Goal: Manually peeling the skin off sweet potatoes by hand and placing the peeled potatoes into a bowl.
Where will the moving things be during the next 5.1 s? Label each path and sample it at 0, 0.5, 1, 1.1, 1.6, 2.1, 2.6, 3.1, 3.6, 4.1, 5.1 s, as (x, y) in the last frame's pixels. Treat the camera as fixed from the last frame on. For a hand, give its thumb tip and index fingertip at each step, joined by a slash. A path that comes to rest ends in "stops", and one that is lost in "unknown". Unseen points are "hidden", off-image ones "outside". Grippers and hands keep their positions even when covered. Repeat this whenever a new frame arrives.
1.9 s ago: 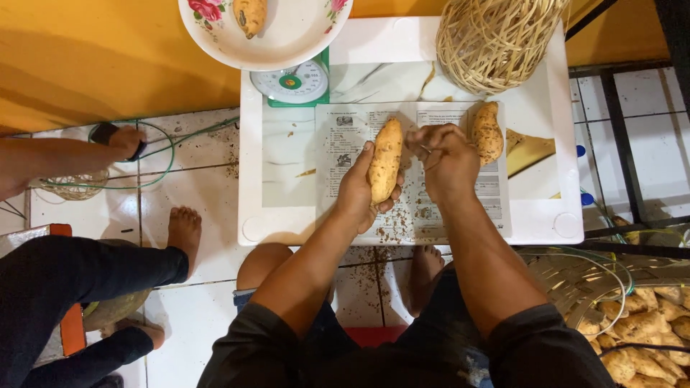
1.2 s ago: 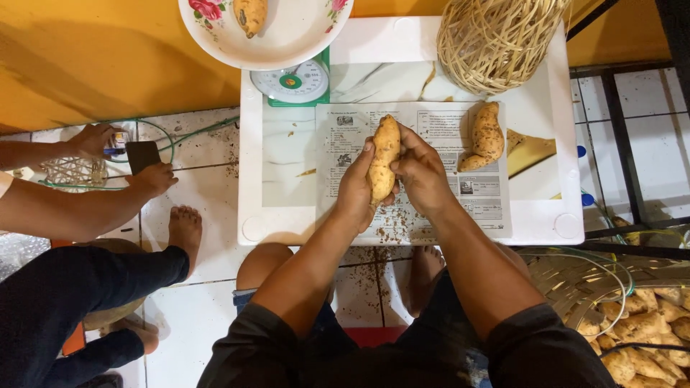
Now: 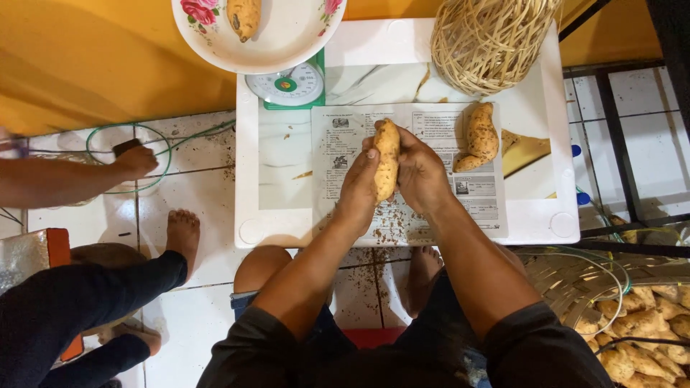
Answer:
left hand: (368, 146)/(390, 149) (376, 144)/(392, 145) (379, 144)/(394, 145) (380, 145)/(392, 148) (385, 172)/(383, 158) (385, 171)/(382, 154) (384, 168)/(380, 149) (391, 173)/(385, 151) (383, 173)/(385, 158) (359, 140)/(395, 155) (369, 145)/(392, 148)
right hand: (399, 159)/(376, 122) (403, 155)/(380, 119) (404, 147)/(383, 121) (408, 137)/(383, 117) (406, 160)/(387, 123) (399, 165)/(380, 126) (399, 162)/(377, 122) (407, 140)/(385, 119) (417, 129)/(392, 124) (409, 132)/(394, 115) (399, 163)/(375, 121)

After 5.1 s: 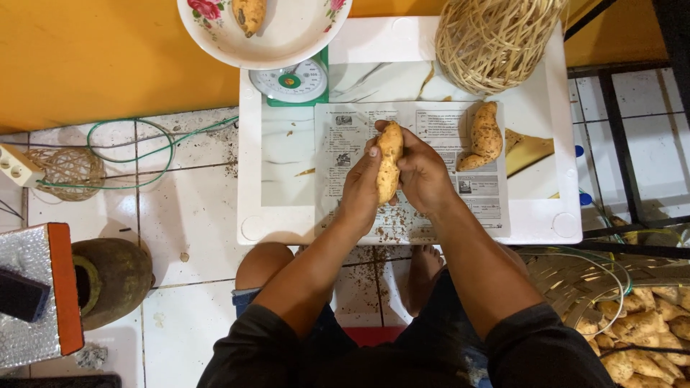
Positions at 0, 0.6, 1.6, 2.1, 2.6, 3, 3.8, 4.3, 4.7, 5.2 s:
right hand: (400, 164)/(377, 122) (396, 161)/(371, 124) (399, 164)/(379, 132) (395, 169)/(373, 132) (394, 166)/(374, 133) (403, 137)/(377, 134) (404, 165)/(379, 126) (402, 143)/(379, 130) (398, 163)/(380, 133) (397, 164)/(378, 134)

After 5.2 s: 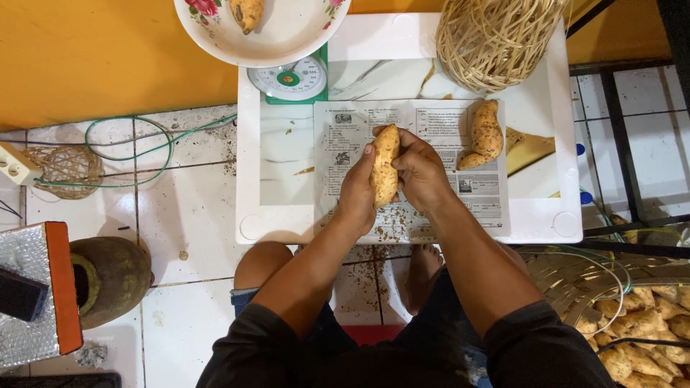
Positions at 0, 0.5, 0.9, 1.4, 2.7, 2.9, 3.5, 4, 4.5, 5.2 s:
left hand: (367, 146)/(389, 148) (365, 146)/(389, 148) (371, 145)/(393, 154) (371, 145)/(391, 147) (378, 148)/(389, 147) (382, 148)/(391, 144) (383, 148)/(392, 153) (380, 149)/(390, 155) (357, 140)/(388, 153) (378, 147)/(394, 147)
right hand: (397, 163)/(378, 133) (397, 156)/(375, 134) (395, 161)/(378, 135) (395, 167)/(378, 133) (399, 160)/(380, 132) (400, 143)/(373, 131) (400, 148)/(376, 127) (394, 151)/(374, 129) (440, 122)/(419, 149) (405, 150)/(385, 136)

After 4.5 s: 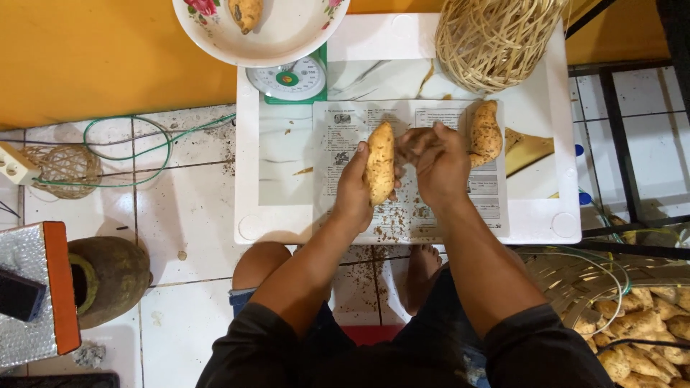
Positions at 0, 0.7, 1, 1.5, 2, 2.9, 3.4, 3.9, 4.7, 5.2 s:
oblong sweet potato: (379, 164) (393, 172) (383, 168) (389, 171) (392, 174) (370, 142) (360, 194) (355, 197) (344, 141) (350, 144)
left hand: (359, 140)/(390, 153) (380, 147)/(396, 147) (371, 146)/(391, 147) (379, 142)/(396, 150) (379, 145)/(398, 149) (376, 152)/(356, 122) (326, 135)/(343, 183) (271, 118)/(283, 130) (352, 174)/(332, 135) (353, 182)/(344, 136)
right hand: (442, 122)/(420, 149) (406, 150)/(386, 136) (398, 155)/(374, 130) (406, 139)/(382, 131) (406, 130)/(386, 136) (372, 172)/(385, 124) (365, 224)/(355, 205) (354, 229)/(345, 213) (383, 185)/(370, 158) (379, 183)/(367, 163)

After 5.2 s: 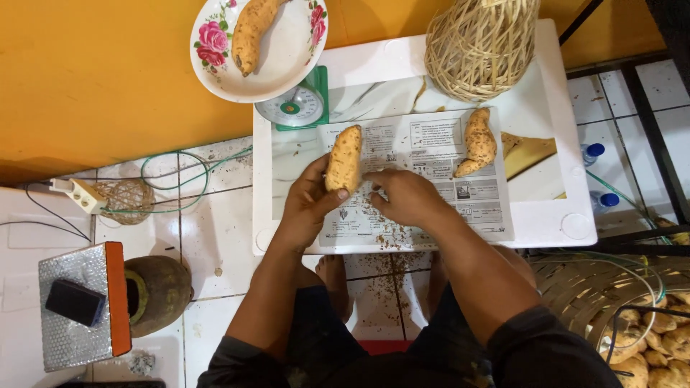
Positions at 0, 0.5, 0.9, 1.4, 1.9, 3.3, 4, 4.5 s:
oblong sweet potato: (344, 162) (275, 40) (283, 32) (278, 49) stops
curved speckled sweet potato: (480, 143) (480, 143) (480, 143) (480, 143) (472, 146) (417, 161) (397, 186) (408, 181)
left hand: (348, 195)/(339, 155) (279, 75)/(256, 35) (287, 61)/(268, 23) (364, 162)/(366, 157) (412, 325)/(417, 309) (412, 172)/(403, 151) (387, 162)/(405, 171) (412, 184)/(409, 173)
right hand: (377, 195)/(366, 178) (380, 206)/(369, 185) (385, 201)/(377, 177) (478, 155)/(480, 136) (478, 157)/(503, 136) (411, 184)/(429, 148) (428, 168)/(431, 147) (416, 163)/(412, 153)

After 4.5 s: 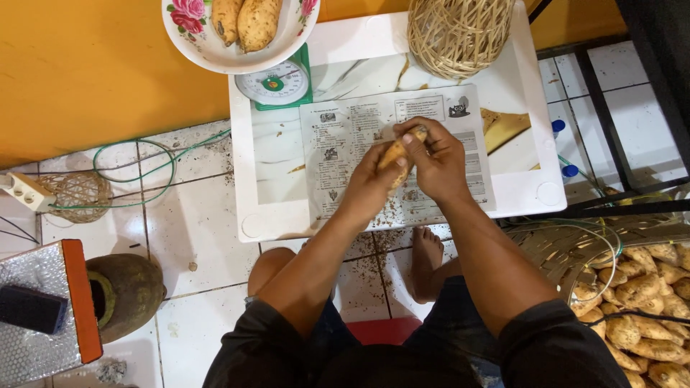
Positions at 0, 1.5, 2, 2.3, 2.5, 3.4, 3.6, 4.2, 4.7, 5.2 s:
curved speckled sweet potato: (399, 154) (458, 170) (463, 172) (465, 172) (469, 172) (399, 235) (388, 230) (382, 236) (384, 239) (486, 208)
printed newspaper sheet: (397, 157) (397, 157) (396, 157) (399, 157) (401, 154) (389, 151) (386, 152) (386, 151) (386, 150) (424, 124)
printed newspaper sheet: hidden hidden hidden hidden hidden hidden hidden hidden (316, 155) (347, 161)
left hand: (403, 157)/(398, 147) (307, 133)/(292, 129) (310, 146)/(305, 143) (324, 146)/(321, 140) (324, 143)/(327, 142) (332, 157)/(329, 138) (329, 164)/(318, 144) (327, 168)/(309, 146) (318, 170)/(299, 139) (293, 170)/(288, 144)
right hand: (407, 134)/(402, 125) (441, 134)/(441, 138) (445, 137)/(446, 141) (445, 136)/(447, 141) (448, 134)/(451, 140) (364, 182)/(364, 178) (351, 181)/(358, 173) (352, 199)/(348, 193) (349, 197)/(352, 198) (463, 142)/(471, 139)

